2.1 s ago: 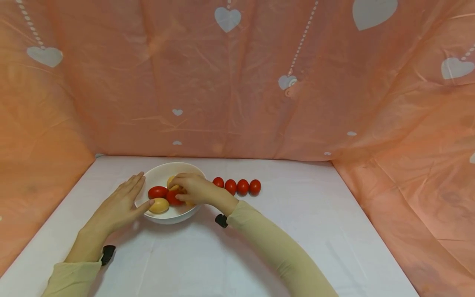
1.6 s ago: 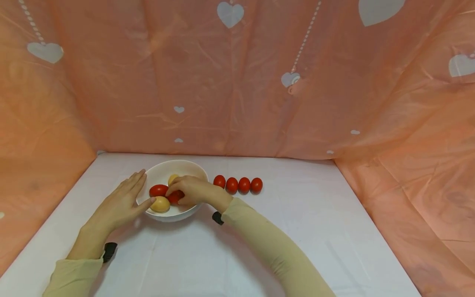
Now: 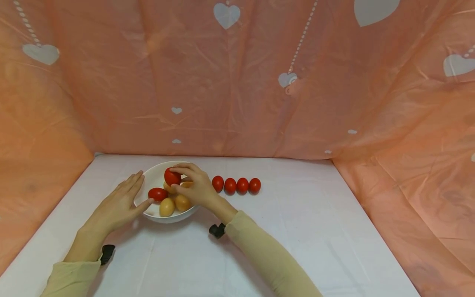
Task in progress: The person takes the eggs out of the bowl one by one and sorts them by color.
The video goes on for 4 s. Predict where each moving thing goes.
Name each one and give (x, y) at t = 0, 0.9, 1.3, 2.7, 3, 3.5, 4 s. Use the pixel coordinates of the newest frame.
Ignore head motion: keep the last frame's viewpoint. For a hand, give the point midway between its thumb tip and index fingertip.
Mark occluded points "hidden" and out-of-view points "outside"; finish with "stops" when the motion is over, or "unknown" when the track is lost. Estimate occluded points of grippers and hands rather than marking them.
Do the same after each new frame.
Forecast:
red egg: (172, 177) (211, 170) (239, 165) (268, 183) stops
right hand: (167, 179) (207, 172) (235, 166) (265, 180) stops

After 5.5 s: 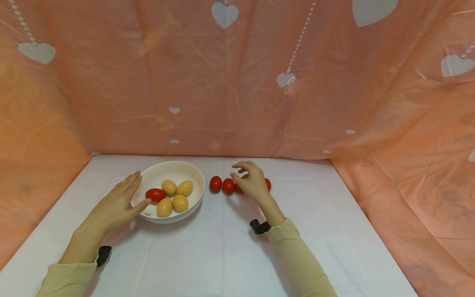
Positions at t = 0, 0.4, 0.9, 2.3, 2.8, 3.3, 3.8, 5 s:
red egg: (156, 195) (156, 195) (156, 195) (154, 198) (155, 196) (156, 193) (163, 188) (225, 176)
right hand: (229, 171) (210, 172) (180, 182) (146, 200) (147, 199) (150, 194) (157, 189) (220, 177)

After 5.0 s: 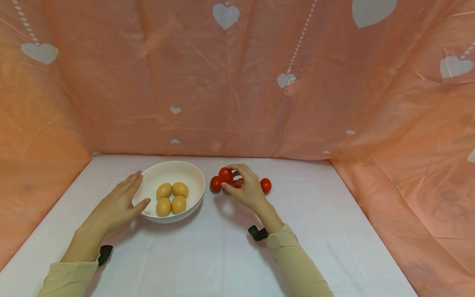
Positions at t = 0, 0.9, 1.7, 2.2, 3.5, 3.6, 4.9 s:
red egg: (226, 176) (271, 169) (279, 181) (278, 185) stops
right hand: (221, 177) (266, 167) (276, 178) (274, 181) (275, 180) (275, 180) (236, 166)

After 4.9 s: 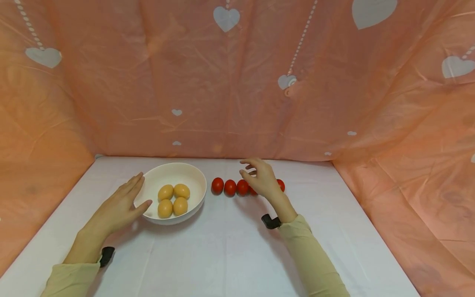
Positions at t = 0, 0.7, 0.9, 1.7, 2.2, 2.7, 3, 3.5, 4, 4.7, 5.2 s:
yellow egg: (182, 192) (182, 192) (182, 192) (181, 191) (181, 192) (181, 191) (181, 190) (180, 190) (184, 184) (209, 184) (225, 196)
right hand: (237, 167) (193, 183) (187, 187) (178, 191) (178, 192) (177, 193) (177, 192) (177, 191) (181, 187) (205, 187) (221, 199)

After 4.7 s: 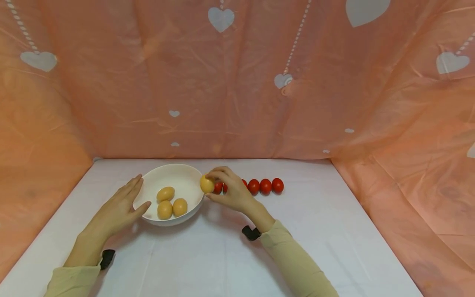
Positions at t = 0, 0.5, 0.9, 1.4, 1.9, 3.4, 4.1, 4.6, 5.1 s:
yellow egg: (207, 184) (224, 196) (229, 209) (229, 214) stops
right hand: (204, 187) (220, 199) (225, 211) (225, 217) (224, 218) (212, 195) (180, 198) (175, 202) (175, 207)

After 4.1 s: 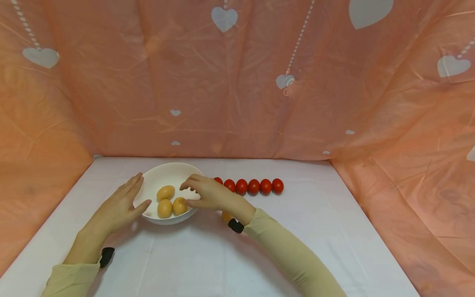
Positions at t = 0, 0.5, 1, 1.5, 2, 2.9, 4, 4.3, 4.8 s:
yellow egg: (180, 206) (180, 206) (179, 206) (180, 205) (179, 202) (190, 191) (240, 196) (245, 202) (243, 212)
right hand: (181, 197) (175, 201) (175, 206) (175, 205) (174, 202) (188, 192) (238, 198) (242, 203) (240, 212)

